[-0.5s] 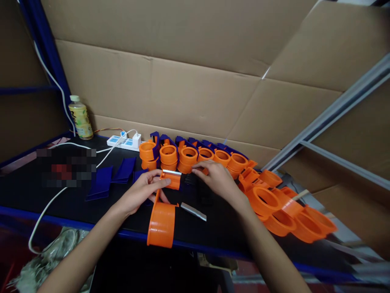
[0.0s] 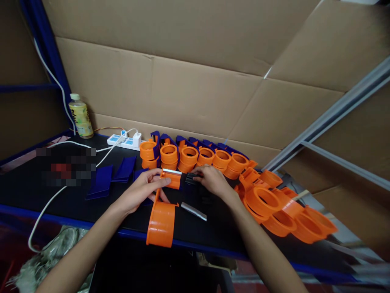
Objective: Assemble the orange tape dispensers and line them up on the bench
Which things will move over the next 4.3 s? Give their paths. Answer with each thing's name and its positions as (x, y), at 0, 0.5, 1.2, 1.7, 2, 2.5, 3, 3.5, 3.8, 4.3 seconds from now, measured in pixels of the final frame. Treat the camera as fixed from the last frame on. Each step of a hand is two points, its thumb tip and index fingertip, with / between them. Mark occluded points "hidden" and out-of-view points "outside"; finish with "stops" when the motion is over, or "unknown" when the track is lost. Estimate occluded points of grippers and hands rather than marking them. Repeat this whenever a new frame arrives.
orange tape dispenser body: (161, 210) (169, 211) (161, 208) (147, 201) (147, 200) (152, 208) (154, 209) (152, 206) (153, 210) (147, 219)
serrated metal blade: (172, 171) (172, 173) (168, 169) (155, 160) (153, 159) (164, 167) (167, 169) (161, 164) (166, 170) (165, 172)
black plastic roller: (190, 176) (189, 178) (168, 174) (154, 165) (152, 164) (163, 173) (165, 174) (160, 170) (164, 176) (163, 178)
small blue end cap: hidden hidden hidden hidden (181, 188) (178, 179) (177, 181) (178, 175) (175, 178) (175, 185)
left hand: (172, 179)/(173, 177) (176, 182)/(174, 177) (169, 173)/(170, 171) (151, 158)/(156, 169) (149, 157)/(156, 167) (161, 163)/(166, 174) (164, 165)/(167, 169) (159, 162)/(165, 169) (163, 165)/(167, 173) (168, 185)/(165, 179)
right hand: (197, 176)/(192, 173) (193, 180)/(189, 173) (178, 183)/(171, 174) (184, 190)/(181, 187) (184, 191)/(183, 191) (182, 180)/(182, 180) (177, 186)/(171, 165) (176, 181)/(174, 163) (174, 187)/(168, 165) (176, 194)/(169, 168)

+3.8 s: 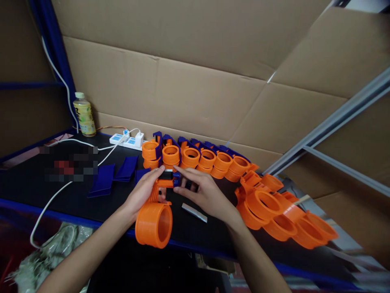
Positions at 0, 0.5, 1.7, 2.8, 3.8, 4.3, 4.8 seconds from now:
orange tape dispenser body: (154, 210) (149, 218) (168, 204) (141, 178) (150, 179) (157, 180) (160, 180)
serrated metal blade: (168, 170) (167, 172) (155, 161) hidden hidden hidden hidden
black plastic roller: (166, 176) (165, 178) (158, 166) hidden hidden hidden hidden
small blue end cap: (177, 178) (178, 185) (170, 169) (116, 152) (128, 157) (139, 157) (143, 158)
flat blue plastic plate: (141, 175) (141, 175) hidden hidden (163, 161) (167, 167) (166, 165)
left hand: (166, 165)/(169, 173) (170, 185)/(167, 179) (158, 176)/(163, 164) (114, 146)/(142, 145) (135, 150)/(145, 146) (147, 156)/(146, 153) (150, 157)/(148, 154)
right hand: (175, 187)/(171, 165) (178, 194)/(172, 168) (181, 192)/(175, 175) (156, 178)/(154, 176) (177, 163)/(174, 155) (185, 169)/(181, 161) (184, 171)/(178, 166)

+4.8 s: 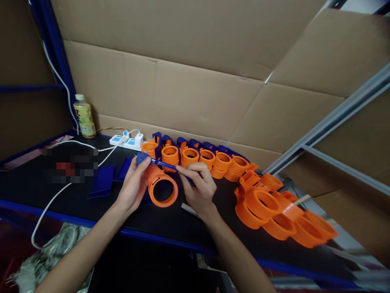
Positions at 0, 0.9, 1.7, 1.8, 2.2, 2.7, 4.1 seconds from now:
orange tape dispenser body: (160, 181) (163, 186) (162, 189) (163, 187) (162, 191) (162, 191) hidden
serrated metal blade: hidden hidden (152, 180) (153, 184) (152, 189) (151, 187) hidden
small blue end cap: (142, 159) (143, 160) (158, 196) (159, 201) (158, 208) (156, 207) hidden
flat blue plastic plate: (165, 165) (165, 164) (176, 190) (177, 191) (176, 196) (176, 199) hidden
left hand: (150, 158)/(148, 155) (148, 157)/(154, 151) (174, 201)/(164, 161) (176, 207)/(168, 164) (172, 213)/(170, 169) (168, 215)/(172, 169) (148, 161)/(156, 149)
right hand: (183, 171)/(177, 167) (181, 173)/(176, 173) (175, 179)/(173, 176) (177, 177)/(176, 179) (177, 182)/(179, 183) (175, 184)/(180, 183) unknown

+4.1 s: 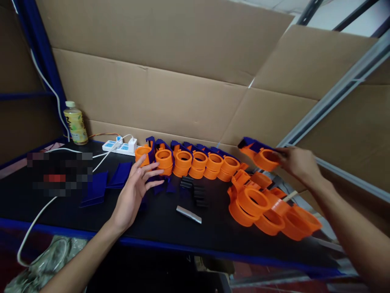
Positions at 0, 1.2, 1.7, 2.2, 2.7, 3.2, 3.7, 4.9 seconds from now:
orange tape dispenser body: (260, 180) hidden (260, 175) (203, 187) (148, 199) (148, 204) (147, 205) (149, 207)
left hand: (140, 165)/(148, 154) (170, 188)/(179, 191) (171, 189)/(180, 191) (172, 192)/(181, 190) (152, 172)/(161, 170) (157, 176)/(165, 176) (158, 177)/(166, 176) (164, 181)/(170, 183)

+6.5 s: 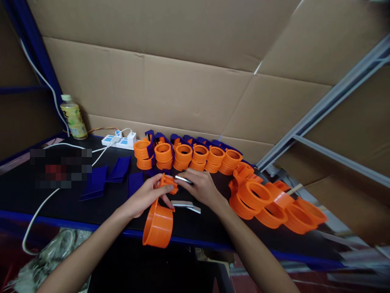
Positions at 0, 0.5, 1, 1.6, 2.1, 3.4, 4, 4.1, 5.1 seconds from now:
orange tape dispenser body: (160, 213) (159, 213) (159, 215) (155, 210) (151, 207) (161, 209) (145, 199) (144, 199) (143, 201)
serrated metal blade: (183, 179) (181, 180) (172, 179) (168, 173) (164, 170) (167, 172) (151, 160) (150, 159) (154, 163)
black plastic roller: hidden hidden hidden hidden (187, 177) (168, 178) (154, 165) (153, 164) (152, 168)
left hand: (175, 184)/(175, 179) (175, 184)/(176, 180) (177, 186)/(178, 181) (170, 179)/(172, 177) (165, 176)/(168, 174) (174, 182)/(172, 174) (154, 164)/(161, 169) (150, 161)/(160, 168) (150, 160)/(161, 166)
right hand: (178, 181)/(176, 178) (176, 182)/(173, 178) (176, 183)/(165, 174) (186, 170)/(180, 165) (189, 180)/(185, 175) (174, 182)/(169, 175) (187, 172)/(180, 164) (188, 174)/(180, 167) (174, 180)/(170, 176)

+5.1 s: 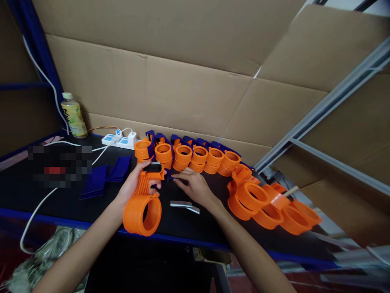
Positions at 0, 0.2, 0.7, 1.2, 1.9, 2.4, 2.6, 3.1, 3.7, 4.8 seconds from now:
orange tape dispenser body: (143, 201) (150, 199) (158, 201) (156, 205) (156, 207) (158, 208) (166, 209) (154, 208) (151, 192) (157, 188)
serrated metal blade: (155, 163) (157, 162) (158, 166) (161, 169) (163, 171) (165, 170) (167, 168) (164, 165) hidden (136, 154)
black plastic roller: (153, 168) (157, 167) (158, 170) (160, 173) (163, 175) (164, 175) (167, 173) (164, 170) (147, 161) hidden
small blue end cap: (169, 175) (175, 168) (169, 175) (171, 176) (174, 179) (173, 180) (178, 177) (171, 175) (153, 164) hidden
left hand: (151, 161)/(162, 166) (155, 162)/(162, 166) (165, 174)/(163, 171) (167, 178)/(167, 174) (170, 181)/(169, 177) (170, 181)/(170, 177) (162, 169)/(174, 175) (157, 167)/(165, 170) (150, 167)/(150, 157) (136, 172)/(160, 152)
right hand: (174, 180)/(170, 176) (180, 170)/(176, 172) (171, 180)/(172, 174) (173, 183)/(175, 177) (172, 188)/(173, 173) (172, 188)/(175, 176) (175, 185)/(178, 174) (182, 180)/(179, 169) (172, 213)/(162, 183) (169, 188)/(163, 201)

